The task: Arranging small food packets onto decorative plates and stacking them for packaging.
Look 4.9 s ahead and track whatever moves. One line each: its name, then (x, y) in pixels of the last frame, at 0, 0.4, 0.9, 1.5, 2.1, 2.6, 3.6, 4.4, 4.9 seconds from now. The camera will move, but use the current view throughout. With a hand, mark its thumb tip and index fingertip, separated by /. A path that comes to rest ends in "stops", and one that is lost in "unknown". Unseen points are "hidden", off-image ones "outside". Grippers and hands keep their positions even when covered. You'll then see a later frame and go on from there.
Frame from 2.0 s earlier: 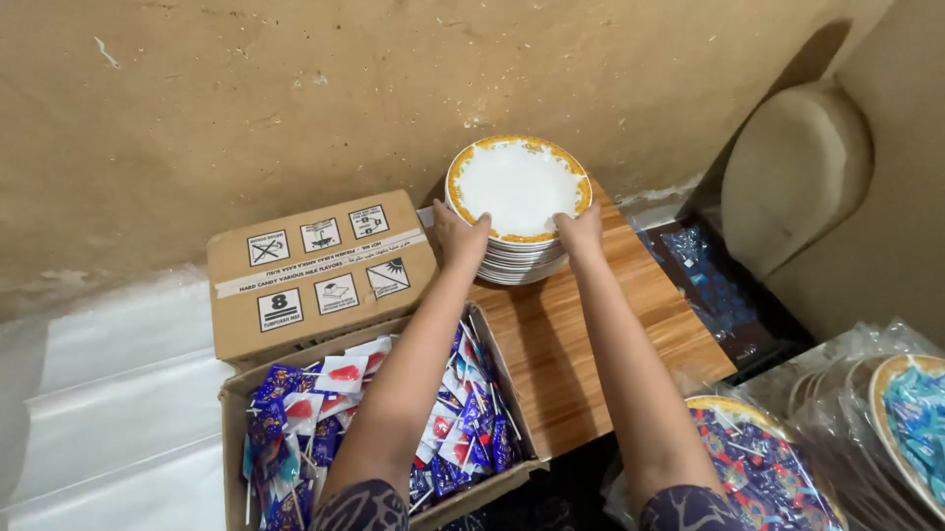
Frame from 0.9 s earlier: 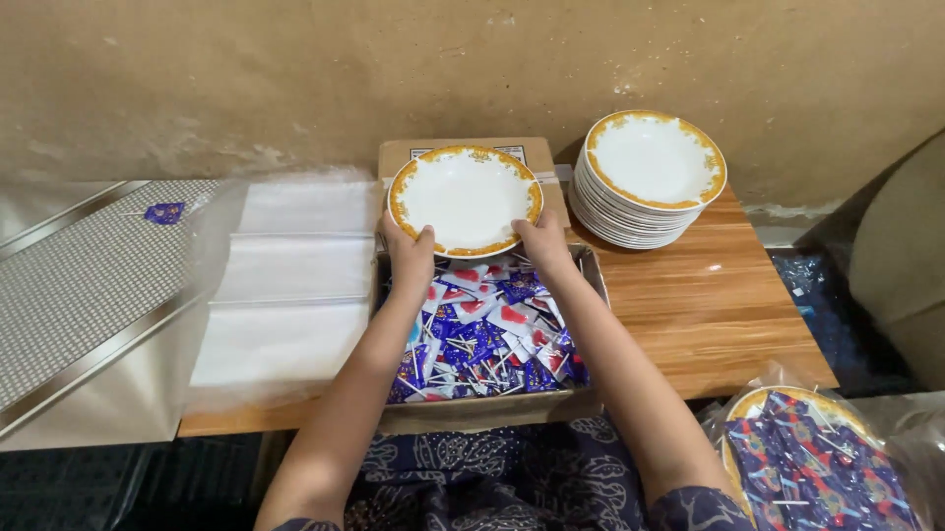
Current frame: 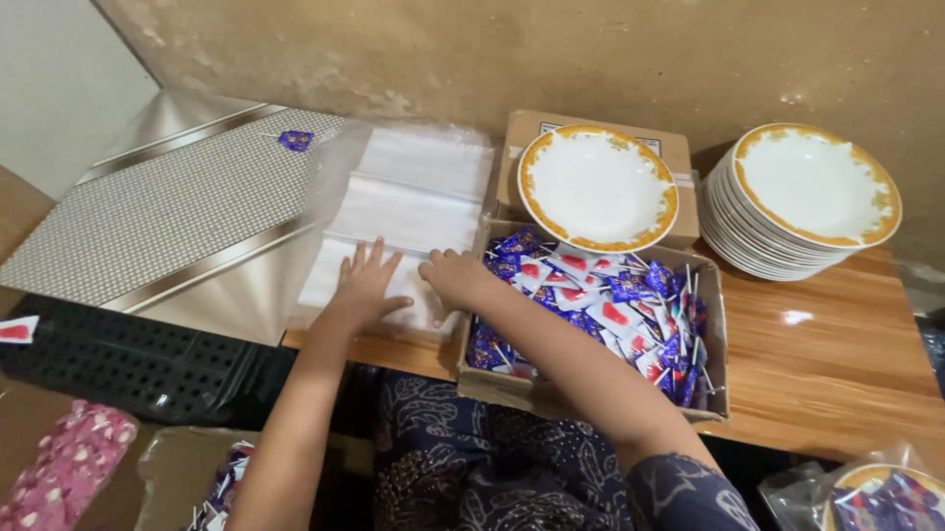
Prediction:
clear plastic bag: (387, 273) (387, 275) (393, 231) (488, 151) (600, 176) (601, 182) (611, 122) (604, 106) (607, 114)
left hand: (413, 302)/(401, 255) (401, 307)/(398, 272) (395, 256)/(401, 241) (457, 217)/(470, 191) (539, 199)/(554, 188) (567, 224)/(568, 202) (526, 152)/(522, 138) (548, 130)/(540, 107) (540, 146)/(534, 123)
right hand: (441, 315)/(426, 279) (441, 294)/(434, 286) (429, 211)/(427, 211) (546, 116)/(537, 110) (632, 202)/(655, 174) (615, 222)/(627, 220) (691, 168)/(699, 153) (666, 138)/(671, 132) (657, 161)/(658, 152)

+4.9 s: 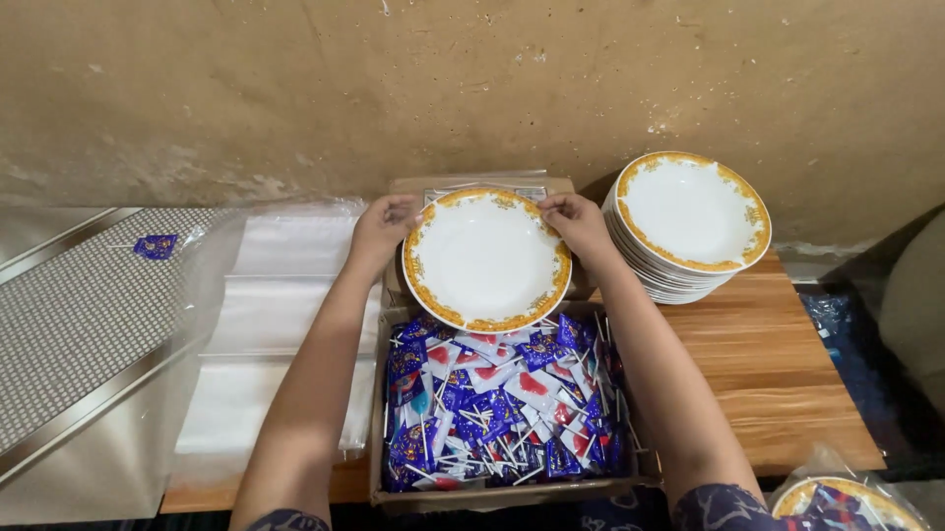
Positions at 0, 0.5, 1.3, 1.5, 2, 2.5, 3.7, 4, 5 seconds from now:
white plate with gold floral rim: (487, 258) (488, 262) (498, 303) (500, 309) (510, 294) (507, 288) (481, 280) (477, 277) (466, 279)
left hand: (421, 218)/(410, 195) (406, 223)/(394, 208) (416, 260)/(418, 256) (411, 254)/(419, 255) (423, 271)/(422, 263) (425, 291)/(423, 275) (420, 298)/(396, 275) (418, 299)/(386, 274) (405, 295)/(408, 289)
right hand: (541, 214)/(540, 205) (541, 234)/(563, 193) (559, 265)/(569, 249) (565, 268)/(571, 258) (576, 267)/(583, 255) (576, 265)/(594, 250) (554, 282)/(556, 283) (547, 287)/(545, 290) (535, 297)/(527, 307)

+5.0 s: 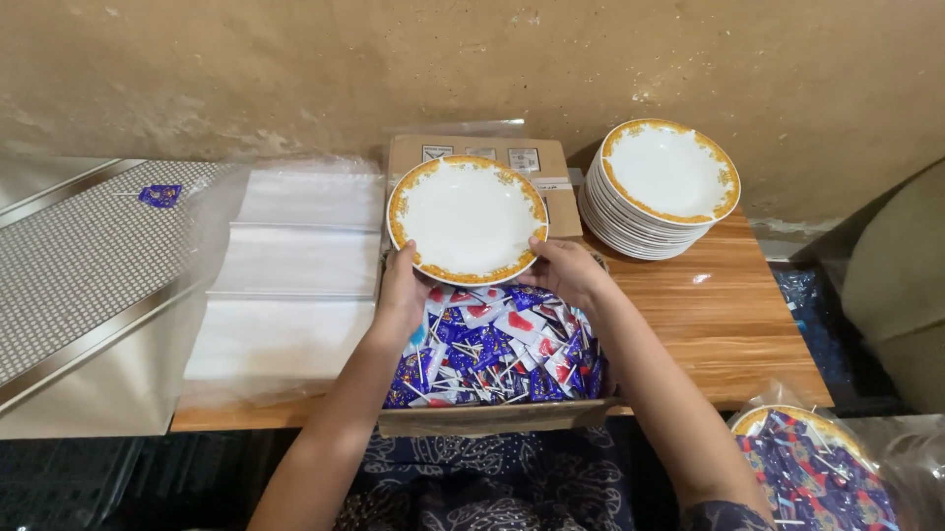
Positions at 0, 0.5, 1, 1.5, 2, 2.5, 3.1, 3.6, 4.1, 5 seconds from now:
purple lollipop packet: hidden hidden hidden (493, 346) (481, 312) (479, 238) (472, 201) stops
purple lollipop packet: hidden hidden hidden hidden (431, 320) (451, 332) (455, 344) (469, 347) (468, 290) (454, 202)
left hand: (410, 236)/(411, 234) (440, 320)/(440, 304) (436, 381)/(433, 360) (495, 381)/(496, 377) (459, 344)/(475, 350) (434, 359)/(435, 360) (421, 375)/(425, 373) (429, 369)/(432, 367) (424, 306)/(426, 306) (437, 226)/(435, 222)
right hand: (528, 238)/(521, 250) (510, 324)/(505, 306) (494, 378)/(510, 373) (530, 373)/(528, 374) (506, 345)/(509, 346) (514, 255)/(522, 250) (509, 251)/(510, 248) (561, 348)/(556, 344) (553, 353)/(554, 353) (545, 348)/(547, 349)

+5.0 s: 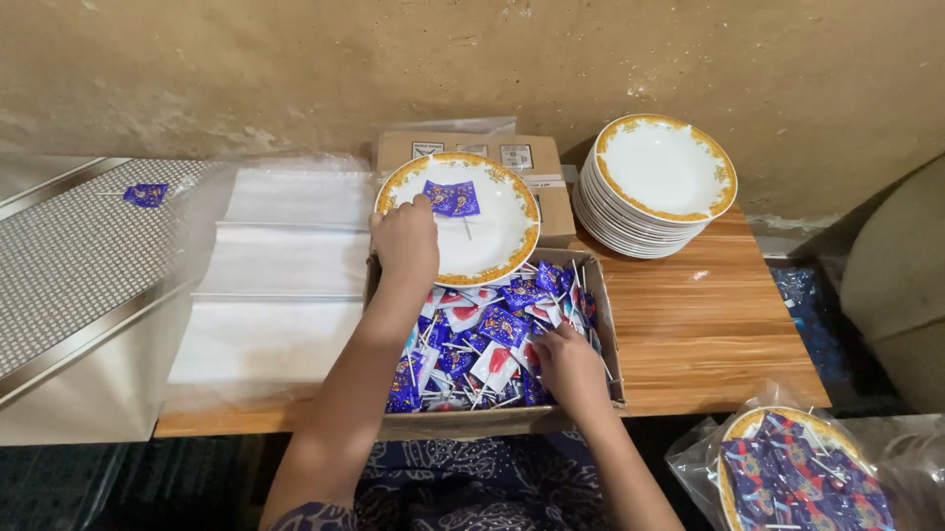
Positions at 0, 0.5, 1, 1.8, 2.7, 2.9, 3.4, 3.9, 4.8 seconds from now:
purple lollipop packet: (502, 326) (502, 326) (505, 323) (520, 287) (480, 193) (467, 193) stops
purple lollipop packet: hidden hidden hidden hidden (439, 369) (439, 369) (439, 369) (439, 369) (439, 346)
left hand: (425, 224)/(422, 219) (433, 309)/(425, 307) (432, 357)/(413, 346) (431, 361)/(444, 355) (403, 381)/(409, 382) (406, 377)/(408, 379) (418, 369)/(420, 368) (418, 370)/(416, 370) (410, 366)/(410, 363)
right hand: (535, 347)/(537, 349) (536, 347)/(537, 347) (536, 348)/(537, 345) (559, 309)/(555, 308) (502, 223)/(511, 211) (491, 228)/(500, 222) (555, 299)/(552, 295) (515, 304)/(509, 279) (544, 355)/(543, 335)

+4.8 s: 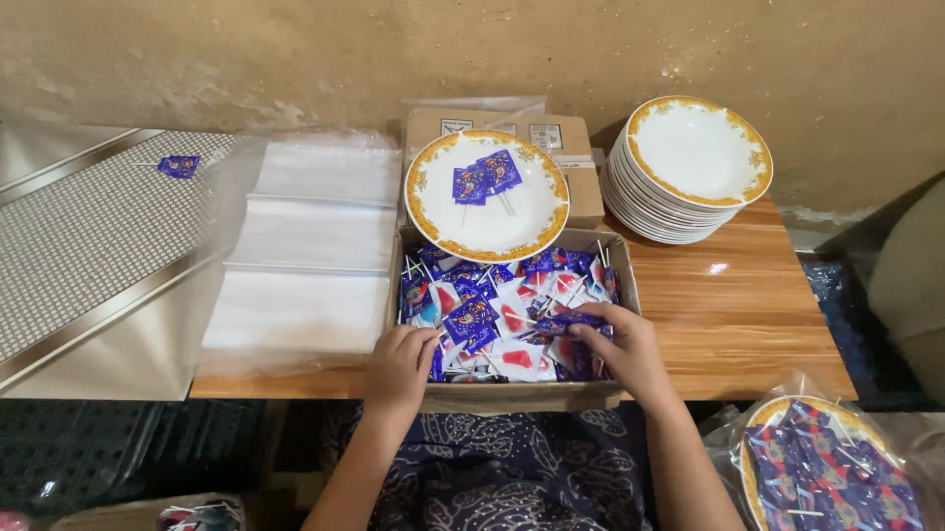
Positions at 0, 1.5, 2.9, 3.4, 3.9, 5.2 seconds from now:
purple lollipop packet: (470, 317) (474, 221) (470, 178) stops
purple lollipop packet: (569, 323) (552, 305) (546, 308) (554, 267) (508, 209) (515, 177)
left hand: (437, 338)/(437, 335) (439, 237)/(441, 237) (473, 320)/(473, 313) (447, 326)/(445, 323) (444, 334)/(443, 330) (439, 331)/(442, 328)
right hand: (572, 332)/(571, 312) (572, 321)/(578, 321) (577, 325)/(577, 319) (589, 285)/(583, 279) (547, 225)/(542, 223) (540, 246)/(542, 241)

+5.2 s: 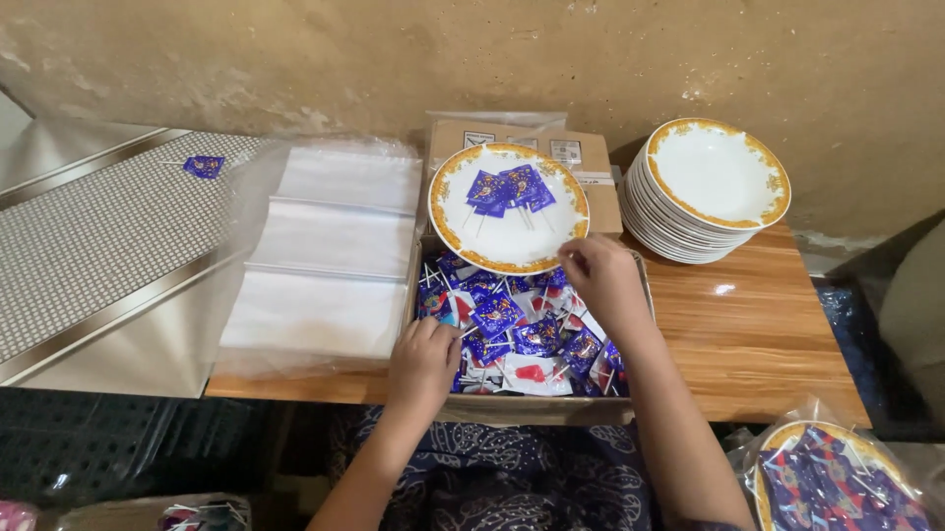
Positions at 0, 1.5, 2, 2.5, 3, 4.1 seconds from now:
purple lollipop packet: (495, 314) (474, 198) (484, 188) stops
purple lollipop packet: (536, 338) (533, 337) (536, 334) (540, 334) (554, 347) (562, 266)
left hand: (456, 341)/(459, 338) (443, 227)/(443, 225) (467, 217)/(457, 200) (472, 302)/(467, 304) (443, 289)/(449, 289) (459, 360)/(468, 357)
right hand: (560, 262)/(561, 257) (546, 369)/(535, 355) (544, 372)/(535, 354) (547, 364)/(537, 355) (572, 369)/(561, 358) (598, 279)/(599, 278)

